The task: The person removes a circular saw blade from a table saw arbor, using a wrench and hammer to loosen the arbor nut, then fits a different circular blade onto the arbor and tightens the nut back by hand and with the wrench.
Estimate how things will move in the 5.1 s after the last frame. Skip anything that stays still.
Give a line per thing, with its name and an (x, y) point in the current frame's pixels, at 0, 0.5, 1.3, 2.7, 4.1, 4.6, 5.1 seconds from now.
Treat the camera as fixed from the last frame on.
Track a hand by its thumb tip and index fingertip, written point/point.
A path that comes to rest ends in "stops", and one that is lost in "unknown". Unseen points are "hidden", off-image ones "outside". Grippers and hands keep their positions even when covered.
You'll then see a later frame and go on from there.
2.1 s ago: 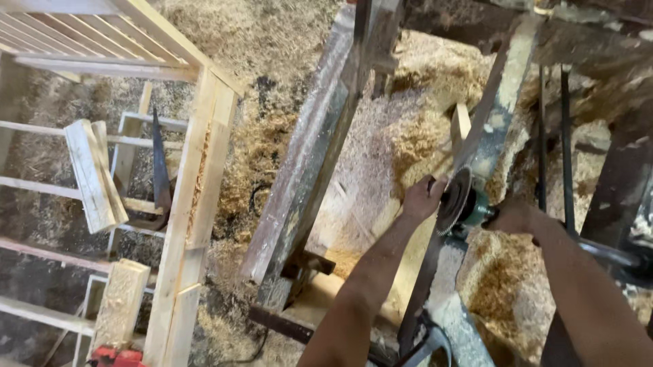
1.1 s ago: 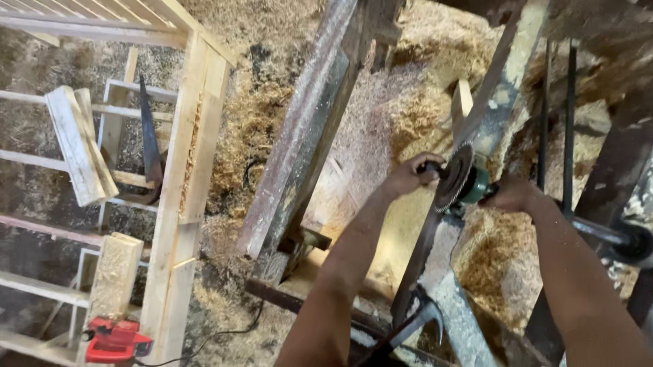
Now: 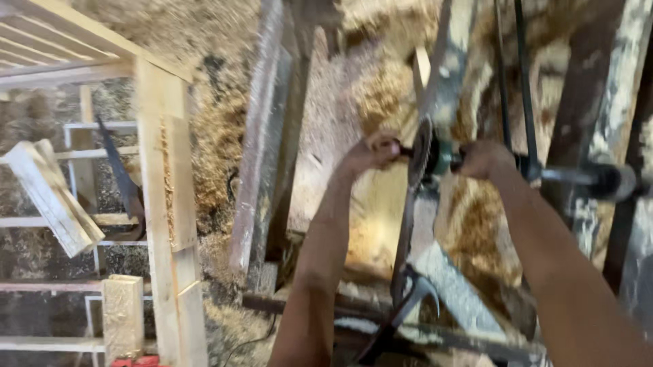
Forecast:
round metal flange washer: (416, 153) (416, 153) (416, 153) (416, 153) (414, 159) (349, 158) (264, 193)
small dark arbor nut: (391, 149) (391, 151) (389, 152) (383, 153) hidden (337, 165) (262, 195)
left hand: (404, 145)/(402, 133) (400, 148)/(401, 145) (405, 152)/(404, 146) (392, 138)/(397, 151) (420, 154)/(414, 160) (356, 162)/(348, 156) (284, 198)/(244, 185)
right hand: (447, 171)/(461, 149) (455, 175)/(462, 170) (456, 178)/(461, 175) (454, 178)/(461, 169) (456, 177)/(462, 168) (452, 175)/(458, 153) (451, 174)/(465, 157)

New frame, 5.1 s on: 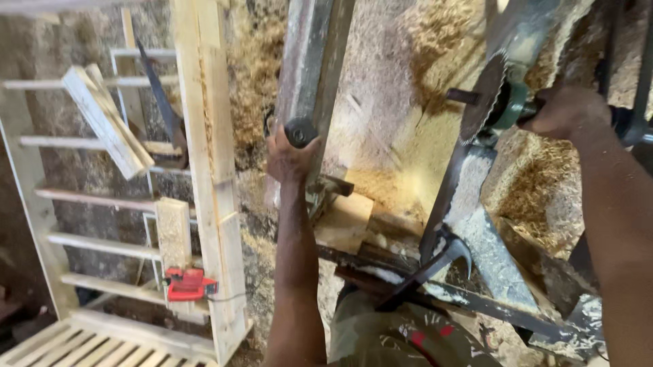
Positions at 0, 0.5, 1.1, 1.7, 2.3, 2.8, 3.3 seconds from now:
small dark circular saw blade: (483, 98) (483, 98) (483, 98) (421, 100) (275, 323) outside outside
left hand: (320, 139)/(280, 122) (308, 148)/(285, 134) (427, 156)/(386, 125) (430, 117)/(425, 111) (288, 326)/(290, 314) outside outside

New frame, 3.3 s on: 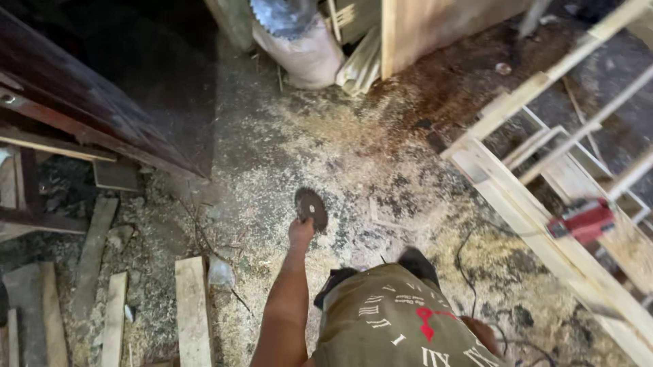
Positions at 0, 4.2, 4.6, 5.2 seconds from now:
large steel circular saw blade: hidden outside outside (350, 65)
right hand: (450, 311)/(455, 319) outside outside (359, 99)/(357, 108)

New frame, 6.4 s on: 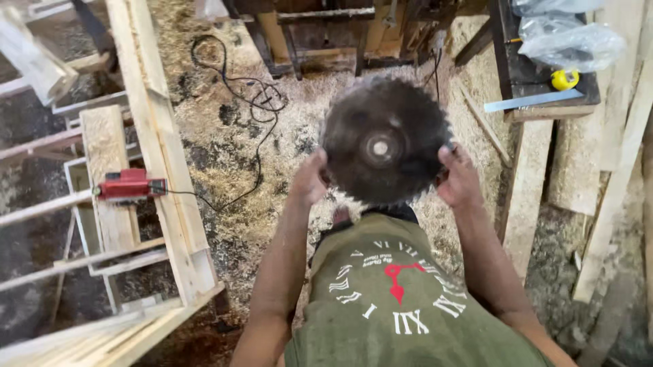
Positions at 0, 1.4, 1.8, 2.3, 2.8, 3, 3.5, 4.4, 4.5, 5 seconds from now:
large steel circular saw blade: (385, 143) outside outside outside outside outside outside outside outside outside
left hand: (321, 148)/(335, 150) outside outside outside outside outside outside/(390, 1) outside outside outside
right hand: (441, 149)/(443, 144) outside outside outside outside outside outside outside outside outside

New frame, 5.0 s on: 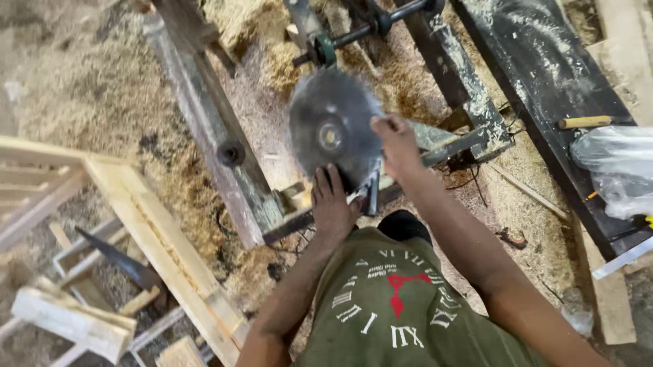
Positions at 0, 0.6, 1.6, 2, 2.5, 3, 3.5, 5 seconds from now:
large steel circular saw blade: (334, 131) (288, 132) (278, 76) (281, 62) (282, 58) (284, 52) (291, 47) (298, 43)
left hand: (358, 201)/(329, 165) (321, 173)/(294, 156) (279, 90)/(270, 91) (281, 72)/(272, 74) (281, 69)/(270, 71) (282, 65)/(273, 68) (291, 63)/(283, 70) (295, 29)/(282, 31)
right hand: (375, 122)/(379, 125) (288, 111)/(293, 113) (436, 205)/(433, 208) (437, 234)/(433, 237) (432, 241)/(427, 245) (429, 234)/(424, 239) (427, 232)/(422, 237) (452, 222)/(450, 229)

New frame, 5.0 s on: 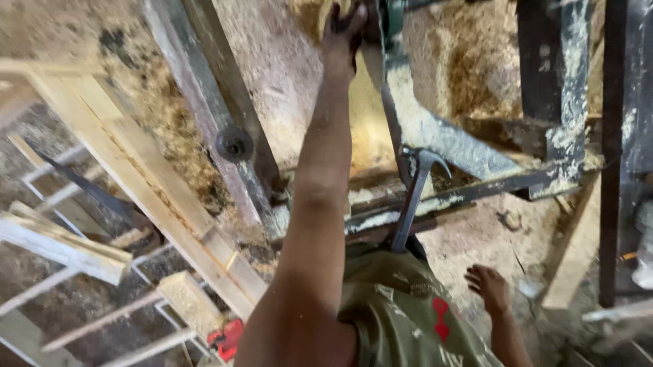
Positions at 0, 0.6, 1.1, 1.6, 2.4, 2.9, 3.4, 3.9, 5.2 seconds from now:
round metal flange washer: (235, 144) (235, 144) (235, 144) (235, 144) (317, 60) (362, 27) (361, 26) (366, 8) (366, 8)
small dark arbor nut: (234, 148) (234, 148) (233, 137) (251, 172) (249, 180) (249, 180) (249, 180) (249, 180) (333, 13)
left hand: outside (323, 107)/(306, 91) (257, 138)/(218, 119) (263, 170)/(243, 164) (325, 48)/(318, 39) outside outside/(350, 11) (266, 180)/(230, 167) (331, 31)/(323, 10)
right hand: (476, 258)/(469, 258) (472, 246)/(464, 245) (466, 234)/(459, 231) (453, 248)/(447, 247) (457, 250)/(449, 250) (456, 258)/(448, 257) (470, 249)/(462, 248) (466, 90)/(482, 61) (419, 5)/(419, 1)

